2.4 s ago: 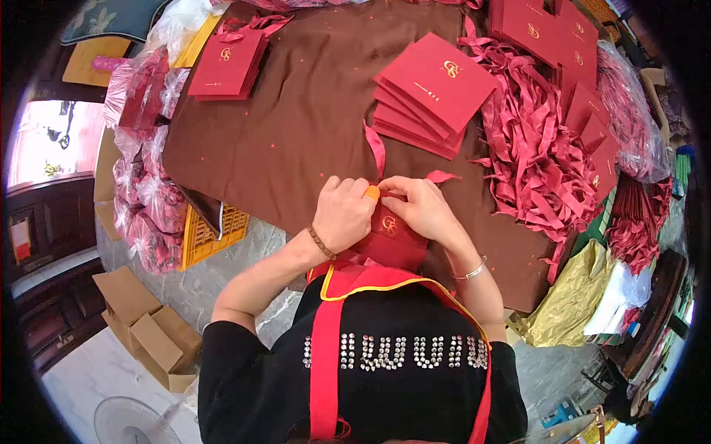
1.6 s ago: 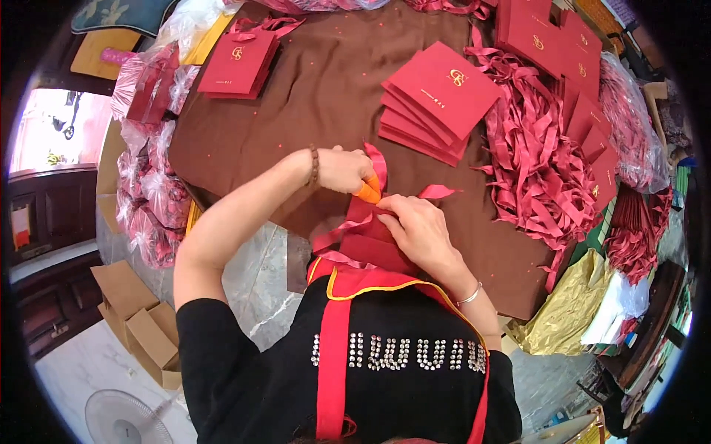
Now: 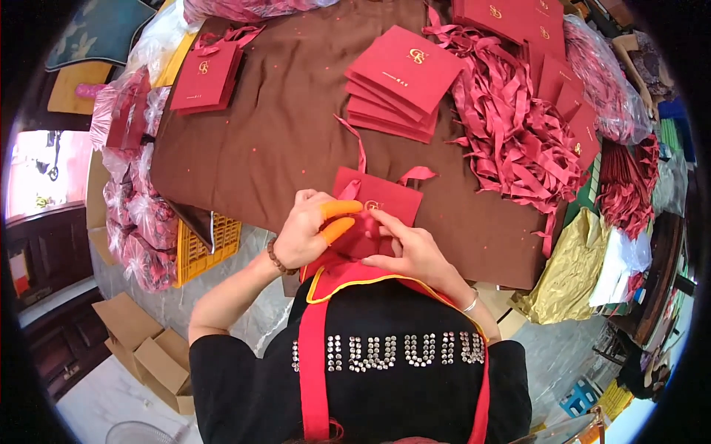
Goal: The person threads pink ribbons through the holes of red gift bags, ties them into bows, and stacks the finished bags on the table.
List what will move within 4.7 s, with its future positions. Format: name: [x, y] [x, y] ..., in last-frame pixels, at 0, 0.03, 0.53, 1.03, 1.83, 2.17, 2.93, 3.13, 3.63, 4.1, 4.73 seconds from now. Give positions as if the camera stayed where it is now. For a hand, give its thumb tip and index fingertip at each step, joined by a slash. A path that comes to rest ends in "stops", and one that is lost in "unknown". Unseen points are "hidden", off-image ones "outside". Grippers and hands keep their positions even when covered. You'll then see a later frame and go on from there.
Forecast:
red gift bag with gold logo: [380, 211] [380, 211] [380, 211] [380, 211] [380, 211] [380, 211] [380, 211] [380, 211] [374, 213] [380, 220] [387, 227]
pink ribbon: [364, 222] [365, 222] [385, 231] [390, 221] [421, 190] [392, 194] [392, 189] [393, 188] [311, 206] [318, 197] [313, 196]
left hand: [345, 224]/[356, 208] [348, 225]/[359, 208] [337, 245]/[357, 220] [348, 198]/[345, 165] [367, 205]/[386, 173] [385, 273]/[416, 261] [366, 242]/[381, 212] [364, 232]/[377, 213] [266, 188]/[275, 166] [372, 201]/[376, 191] [376, 204]/[376, 197]
right hand: [371, 261]/[374, 210] [372, 257]/[375, 210] [429, 240]/[419, 224] [454, 234]/[441, 227] [423, 235]/[409, 257] [402, 246]/[384, 267] [367, 205]/[356, 213] [369, 209]/[360, 219] [393, 221]/[387, 212] [405, 199]/[403, 185] [404, 204]/[408, 194]

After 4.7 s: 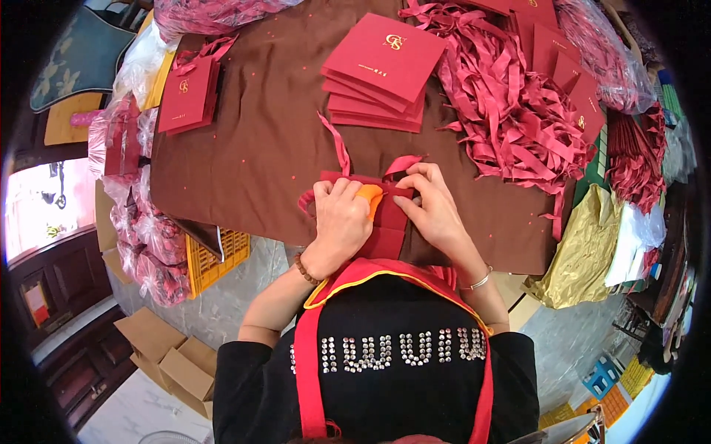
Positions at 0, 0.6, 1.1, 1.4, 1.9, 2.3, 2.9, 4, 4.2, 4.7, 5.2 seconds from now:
red gift bag with gold logo: [383, 224] [392, 227] [384, 230] [378, 232] [359, 232] [347, 229] [348, 230] [339, 223] stops
pink ribbon: [306, 201] [315, 204] [311, 200] [304, 204] [355, 222] [332, 239] [330, 235] [334, 238] [333, 238] [331, 237] [309, 155]
left hand: [370, 202]/[370, 195] [384, 208]/[382, 203] [381, 205]/[384, 185] [374, 204]/[377, 189] [363, 201]/[364, 192] [359, 193]/[359, 193] [362, 189]/[363, 192] [329, 141]/[333, 134] [330, 159]/[335, 151] [368, 162]/[353, 163] [348, 120]/[334, 128]
right hand: [399, 199]/[402, 187] [401, 200]/[405, 195] [399, 208]/[401, 197] [398, 210]/[399, 198] [381, 217]/[389, 204] [378, 217]/[386, 209] [373, 213]/[379, 205] [372, 219]/[372, 205] [370, 219]/[369, 205] [364, 226]/[366, 197] [363, 234]/[362, 200]

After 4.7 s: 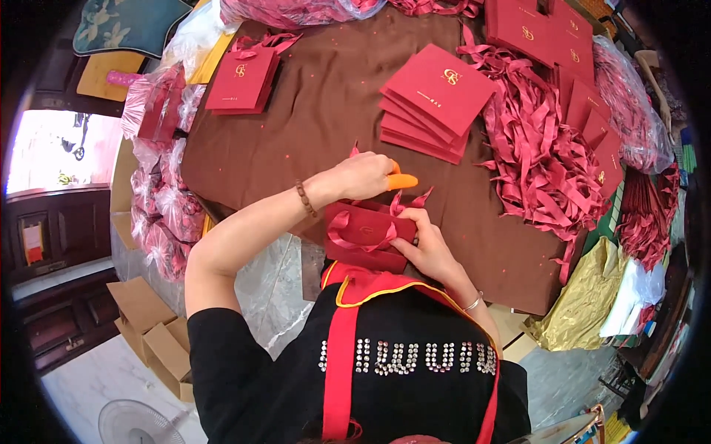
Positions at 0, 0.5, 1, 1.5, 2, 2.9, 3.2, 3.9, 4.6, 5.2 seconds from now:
red gift bag with gold logo: [368, 236] [364, 238] [383, 215] [389, 210] [266, 156] [233, 75] stops
pink ribbon: [361, 245] [355, 165] [404, 184] [415, 186] [282, 115] [249, 45] stops
red gift bag with gold logo: [440, 87] [440, 87] [440, 87] [440, 87] [440, 87] [440, 87] [449, 85] [451, 52] [432, 208] [435, 212]
stack of flat red gift bags: [423, 127] [423, 127] [423, 127] [423, 127] [423, 127] [423, 127] [423, 127] [433, 100] [433, 71] [433, 71]
left hand: [407, 183]/[390, 181] [397, 140]/[381, 145] [347, 141]/[357, 130] [359, 202]/[366, 172] [236, 166]/[231, 135] [349, 77]/[344, 65] [401, 95]/[390, 87] [397, 78]/[384, 59] [495, 125]/[488, 104] [403, 160]/[416, 150]
right hand: [392, 242]/[400, 215] [389, 249]/[395, 217] [409, 227]/[431, 189] [429, 199]/[447, 178] [421, 206]/[429, 183] [472, 179]/[477, 167] [457, 155]/[481, 139] [440, 121]/[484, 99] [460, 221]/[479, 199] [450, 154]/[436, 149]

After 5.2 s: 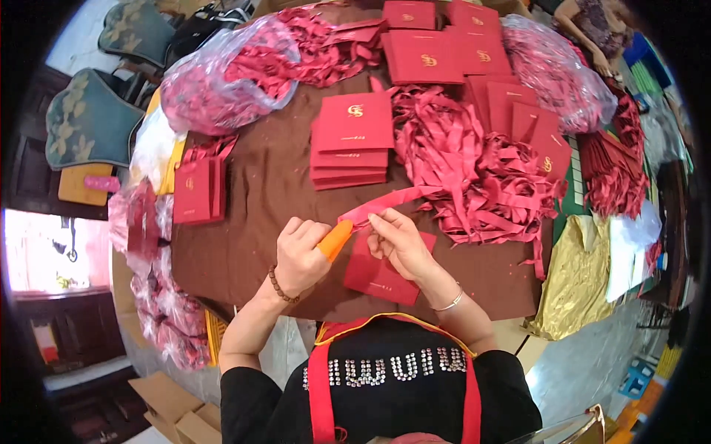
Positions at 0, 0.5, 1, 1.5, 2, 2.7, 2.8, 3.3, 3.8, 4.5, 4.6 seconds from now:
red gift bag with gold logo: [383, 270] [383, 270] [383, 270] [383, 270] [384, 260] [374, 280] [376, 283] stops
pink ribbon: [383, 202] [374, 211] [286, 223] [169, 193] [297, 234] [228, 242] [262, 256] [272, 270] [272, 265] stops
left hand: [337, 238]/[342, 227] [334, 248]/[334, 238] [215, 208]/[212, 188] [143, 192]/[140, 176] [290, 198]/[292, 184] [276, 221]/[278, 210] [328, 237]/[332, 227] [345, 249]/[348, 239] [347, 258]/[350, 249] [349, 269]/[356, 257] [350, 270]/[356, 258]
right hand: [375, 218]/[364, 217] [355, 224]/[341, 232] [344, 240]/[343, 239] [361, 233]/[359, 230] [371, 228]/[371, 215] [356, 264]/[358, 247] [360, 268]/[360, 248] [375, 265]/[378, 256] [384, 249]/[379, 247] [378, 253]/[375, 249] [378, 253]/[375, 249]

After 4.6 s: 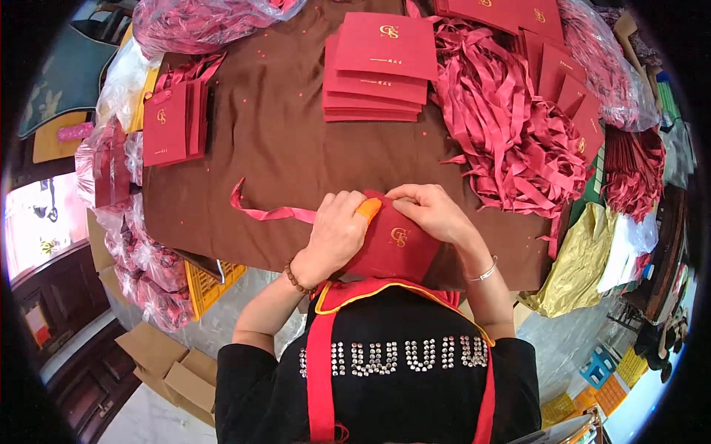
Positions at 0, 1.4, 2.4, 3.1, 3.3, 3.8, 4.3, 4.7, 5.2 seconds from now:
red gift bag with gold logo: [394, 239] [379, 249] [380, 246] [386, 241] [382, 243] [390, 244] [380, 244] [383, 245] [387, 248]
pink ribbon: [272, 213] [329, 233] [338, 219] [317, 216] [297, 228] [336, 195] [358, 228] [322, 229] [317, 222]
left hand: [362, 222]/[371, 207] [369, 207]/[369, 203] [381, 170]/[377, 166] [252, 226]/[251, 214] [216, 242]/[230, 216] [285, 212]/[291, 199] [364, 208]/[375, 202] [236, 186]/[265, 155] [388, 221]/[392, 212]
right hand: [397, 204]/[392, 197] [387, 230]/[388, 212] [387, 223]/[383, 210] [419, 234]/[421, 210] [413, 233]/[414, 208] [428, 239]/[428, 216] [416, 236]/[415, 217] [422, 236]/[429, 222] [413, 230]/[412, 223]

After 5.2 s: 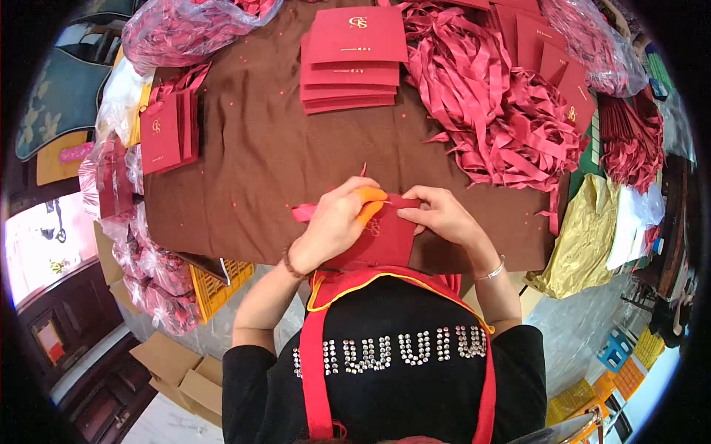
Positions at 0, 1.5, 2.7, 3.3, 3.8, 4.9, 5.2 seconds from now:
red gift bag with gold logo: [380, 235] [390, 235] [393, 237] [393, 239] [369, 242] [358, 241] [359, 240]
pink ribbon: [304, 212] [318, 208] [317, 208] [319, 207] [367, 224] [337, 246] [343, 246]
left hand: [374, 205]/[377, 196] [383, 220]/[386, 215] [381, 222]/[379, 213] [384, 222]/[387, 212] [384, 210]/[378, 203] [374, 208]/[377, 214] [387, 203]/[382, 203]

